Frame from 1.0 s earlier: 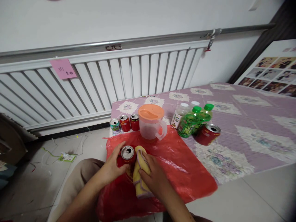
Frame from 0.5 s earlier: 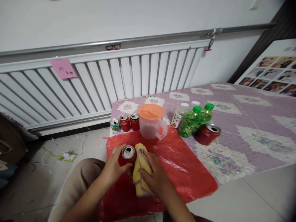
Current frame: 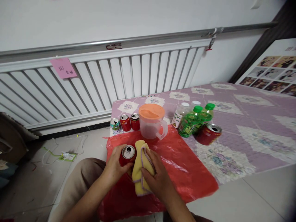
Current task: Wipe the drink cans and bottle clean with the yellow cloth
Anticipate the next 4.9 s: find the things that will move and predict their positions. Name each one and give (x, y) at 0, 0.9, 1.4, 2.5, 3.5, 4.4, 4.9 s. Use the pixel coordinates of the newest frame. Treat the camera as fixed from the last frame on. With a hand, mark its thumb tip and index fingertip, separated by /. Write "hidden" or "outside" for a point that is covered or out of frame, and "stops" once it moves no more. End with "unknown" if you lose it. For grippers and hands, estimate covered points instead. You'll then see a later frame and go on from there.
red drink can: (127, 156) (127, 155) (127, 155) (189, 147) (201, 140) stops
yellow cloth: (142, 168) (168, 165) (164, 167) (168, 171) stops
left hand: (129, 161)/(127, 146) (130, 161)/(128, 146) (130, 162)/(128, 146) (193, 154)/(186, 129) (204, 146)/(200, 131) stops
right hand: (144, 168)/(145, 149) (167, 164)/(166, 151) (165, 161)/(166, 150) (183, 154)/(194, 140) (214, 158)/(217, 150) (212, 164)/(213, 154) (206, 163)/(206, 153)

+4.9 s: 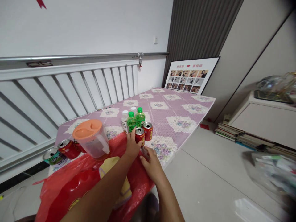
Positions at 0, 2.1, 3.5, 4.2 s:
red and black drink can: (79, 146) (78, 133) (71, 189) (67, 192)
left hand: (140, 141)/(136, 128) (77, 134)/(78, 122) (68, 199)/(67, 177) (56, 209)/(61, 178)
right hand: (142, 156)/(143, 146) (124, 149)/(125, 145) (69, 203)/(73, 173) (66, 207)/(66, 176)

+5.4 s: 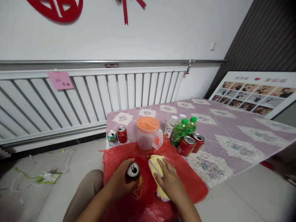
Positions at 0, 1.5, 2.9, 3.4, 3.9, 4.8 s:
yellow cloth: (160, 176) (179, 192) (121, 212) (121, 212) hidden hidden
red and black drink can: (133, 173) (133, 174) (134, 173) (133, 172) (125, 182) (125, 182)
clear pitcher with orange lid: (148, 134) (148, 134) (147, 134) (161, 138) (164, 201) (156, 207)
left hand: (134, 181)/(135, 160) (132, 181)/(134, 161) (133, 182)/(135, 159) (133, 182)/(134, 159) (124, 191)/(126, 169) (126, 191)/(125, 168)
right hand: (157, 173)/(157, 161) (175, 187)/(176, 172) (155, 131)/(156, 129) (187, 129)/(190, 146) (190, 184)/(209, 212) (149, 184)/(164, 194)

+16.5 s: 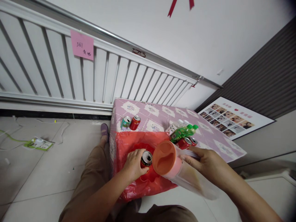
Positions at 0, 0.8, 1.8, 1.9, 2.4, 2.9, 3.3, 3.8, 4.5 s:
yellow cloth: hidden (188, 169) (188, 169) (188, 169) (188, 169) (178, 169) (184, 171) (174, 182) (162, 180)
clear pitcher with orange lid: (182, 170) (180, 160) (161, 129) stops
right hand: (179, 154)/(183, 158) (191, 144)/(191, 149) (173, 130)/(170, 133) (172, 131)/(168, 133) (178, 142)/(179, 139) (172, 167)/(177, 157) (180, 166)/(181, 157) (172, 170)/(175, 159) (156, 171)/(156, 157)

